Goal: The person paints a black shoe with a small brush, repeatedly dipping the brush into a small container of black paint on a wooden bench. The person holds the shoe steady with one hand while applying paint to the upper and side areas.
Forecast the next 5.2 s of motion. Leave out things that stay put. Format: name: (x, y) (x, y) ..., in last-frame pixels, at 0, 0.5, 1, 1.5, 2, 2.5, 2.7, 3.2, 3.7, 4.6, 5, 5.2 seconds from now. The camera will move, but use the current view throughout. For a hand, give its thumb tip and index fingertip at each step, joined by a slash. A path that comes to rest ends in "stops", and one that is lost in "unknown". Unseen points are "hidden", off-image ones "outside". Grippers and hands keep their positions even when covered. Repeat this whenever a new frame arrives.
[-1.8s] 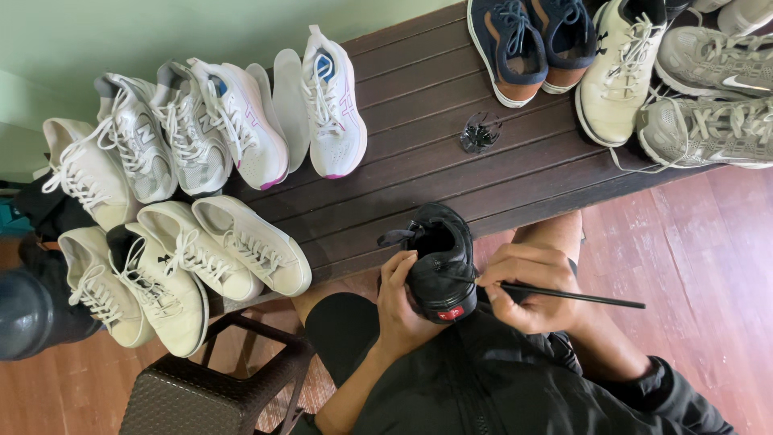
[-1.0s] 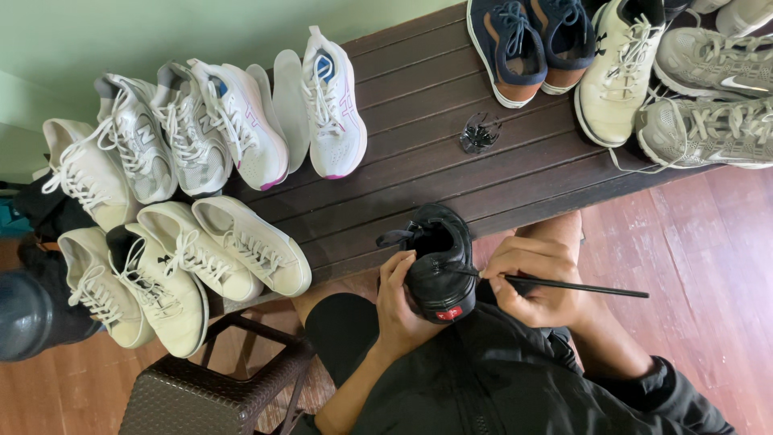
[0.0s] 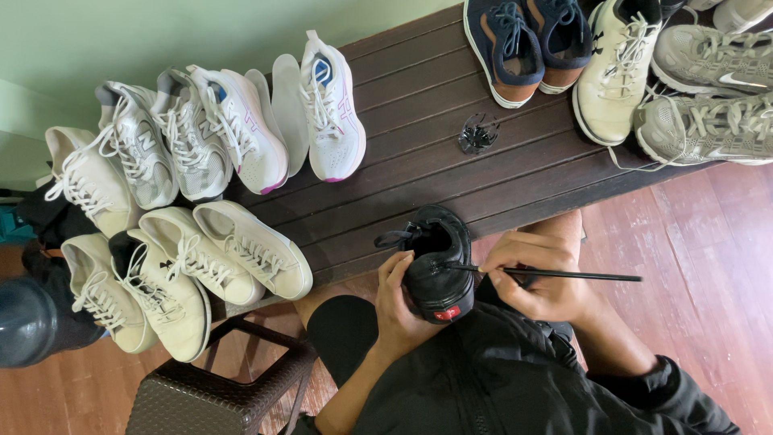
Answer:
thin black paintbrush: (545, 273) (541, 272) (541, 271) (535, 262) (537, 253) (549, 249) (553, 216) (497, 122) (513, 124) (535, 268) stops
right hand: (489, 270)/(485, 277) (484, 266)/(483, 274) (487, 265)/(483, 271) (490, 261)/(491, 267) (494, 256)/(489, 259) (493, 255)/(492, 261) (503, 216)/(498, 217) (491, 124)/(488, 126) (514, 119)/(512, 125) (486, 265)/(481, 272) stops

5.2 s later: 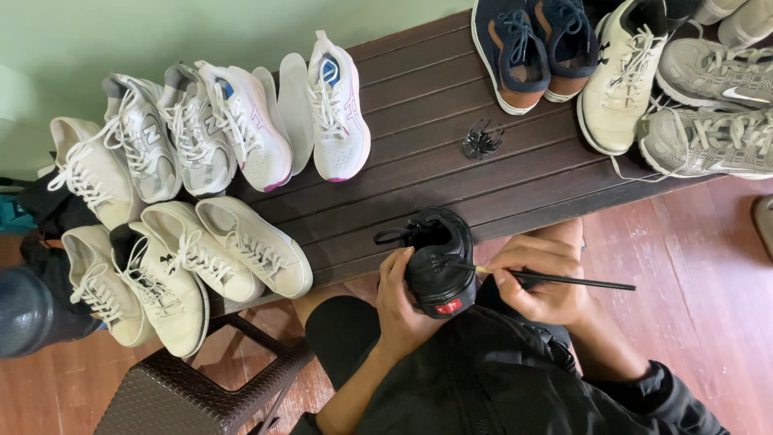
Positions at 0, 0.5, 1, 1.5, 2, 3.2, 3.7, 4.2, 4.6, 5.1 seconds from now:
thin black paintbrush: (542, 277) (549, 273) (554, 279) (556, 280) (549, 278) (543, 289) (546, 289) (542, 276) (546, 267) (546, 261)
right hand: (491, 268)/(486, 273) (502, 263)/(499, 269) (504, 274)/(503, 284) (503, 279)/(502, 286) (499, 276)/(499, 288) (490, 275)/(490, 287) (490, 284)/(491, 299) (491, 275)/(489, 288) (494, 265)/(491, 274) (500, 253)/(496, 257)

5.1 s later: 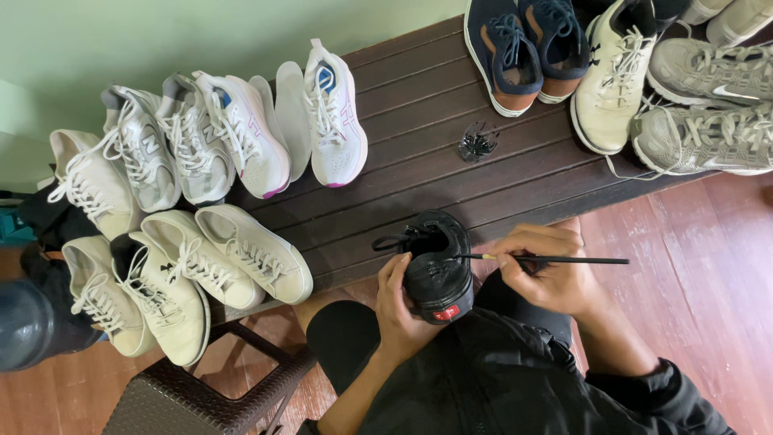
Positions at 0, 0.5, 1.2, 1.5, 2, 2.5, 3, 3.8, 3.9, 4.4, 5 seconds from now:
thin black paintbrush: (541, 259) (542, 273) (542, 264) (533, 256) (531, 256) (537, 245) (527, 141) (498, 134) (509, 135) (545, 246) (532, 275)
right hand: (496, 252)/(492, 256) (487, 269)/(482, 278) (490, 254)/(482, 259) (488, 246)/(484, 257) (484, 252)/(475, 262) (496, 240)/(491, 249) (509, 142)/(511, 139) (492, 133)/(488, 139) (502, 133)/(496, 132) (509, 252)/(501, 251) (489, 273)/(486, 279)

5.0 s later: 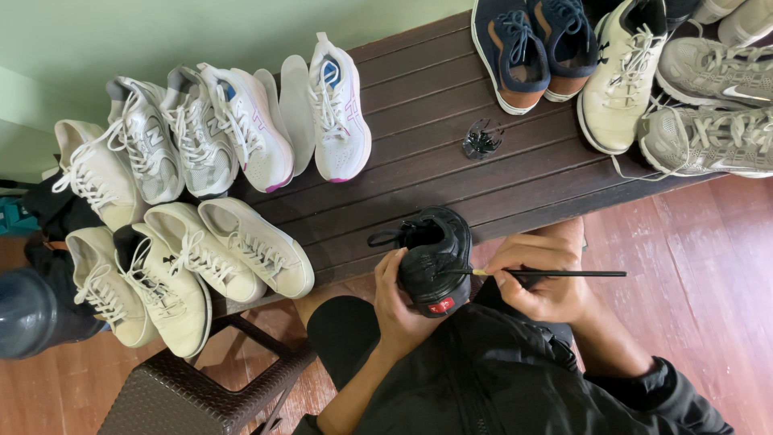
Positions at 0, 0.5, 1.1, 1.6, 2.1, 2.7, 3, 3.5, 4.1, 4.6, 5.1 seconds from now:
thin black paintbrush: (535, 273) (544, 278) (533, 273) (539, 282) (535, 269) (540, 274) (543, 288) (533, 295) (540, 290) (531, 272) (535, 259)
right hand: (492, 270)/(488, 276) (497, 274)/(496, 286) (489, 271)/(485, 280) (486, 280)/(486, 290) (487, 274)/(489, 284) (493, 276)/(485, 285) (493, 290)/(491, 300) (487, 291)/(489, 302) (497, 285)/(491, 298) (492, 268)/(486, 281) (494, 256)/(494, 268)

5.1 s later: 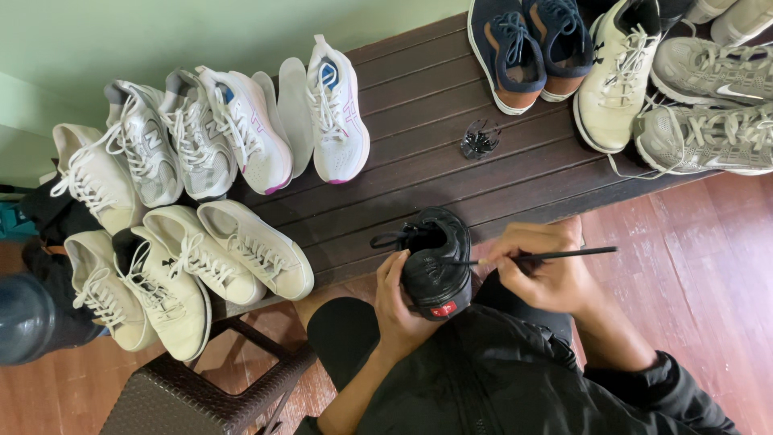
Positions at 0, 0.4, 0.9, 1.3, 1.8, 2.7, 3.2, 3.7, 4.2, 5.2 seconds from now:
thin black paintbrush: (534, 256) (535, 183) (492, 130) (495, 136) (547, 233) (541, 256) (537, 269) (535, 257) (528, 241) (533, 247)
left hand: (456, 293)/(405, 256) (458, 295)/(404, 253) (453, 302)/(400, 254) (452, 301)/(403, 253) (458, 301)/(387, 253) (458, 305)/(394, 255) stops
right hand: (494, 254)/(493, 266) (511, 182)/(511, 181) (493, 133)/(505, 143) (490, 139)/(489, 145) (533, 232)/(517, 237) (502, 266)/(500, 270) (498, 274)/(495, 283) (500, 263)/(497, 271) (501, 248)/(495, 251) (504, 254)/(496, 260)

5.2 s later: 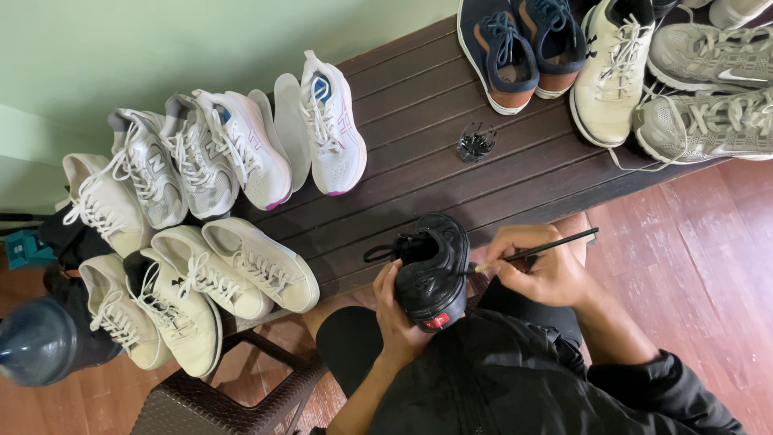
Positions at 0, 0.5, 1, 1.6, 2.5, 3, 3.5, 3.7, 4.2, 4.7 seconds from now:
black sneaker with red heel label: (434, 271) (435, 271) (436, 272) (426, 274) (430, 275) (412, 275) (398, 268) (398, 275) (405, 269) (410, 275)
thin black paintbrush: (527, 253) (539, 277) (524, 292) (517, 247) (514, 246) (502, 244) (496, 231) (530, 163) (486, 128) (534, 199)
left hand: (457, 315)/(392, 269) (460, 312)/(393, 266) (453, 307)/(397, 267) (449, 318)/(380, 270) (433, 311)/(389, 274) (430, 324)/(360, 272) (403, 314)/(341, 278) (411, 311)/(336, 276) (390, 289)/(364, 276) (420, 302)/(359, 274)
right hand: (499, 260)/(491, 267) (497, 285)/(489, 291) (483, 293)/(473, 297) (488, 254)/(480, 260) (488, 253)/(473, 260) (469, 249)/(464, 253) (469, 233)/(463, 235) (509, 162)/(504, 162) (482, 128)/(494, 147) (505, 186)/(504, 191)

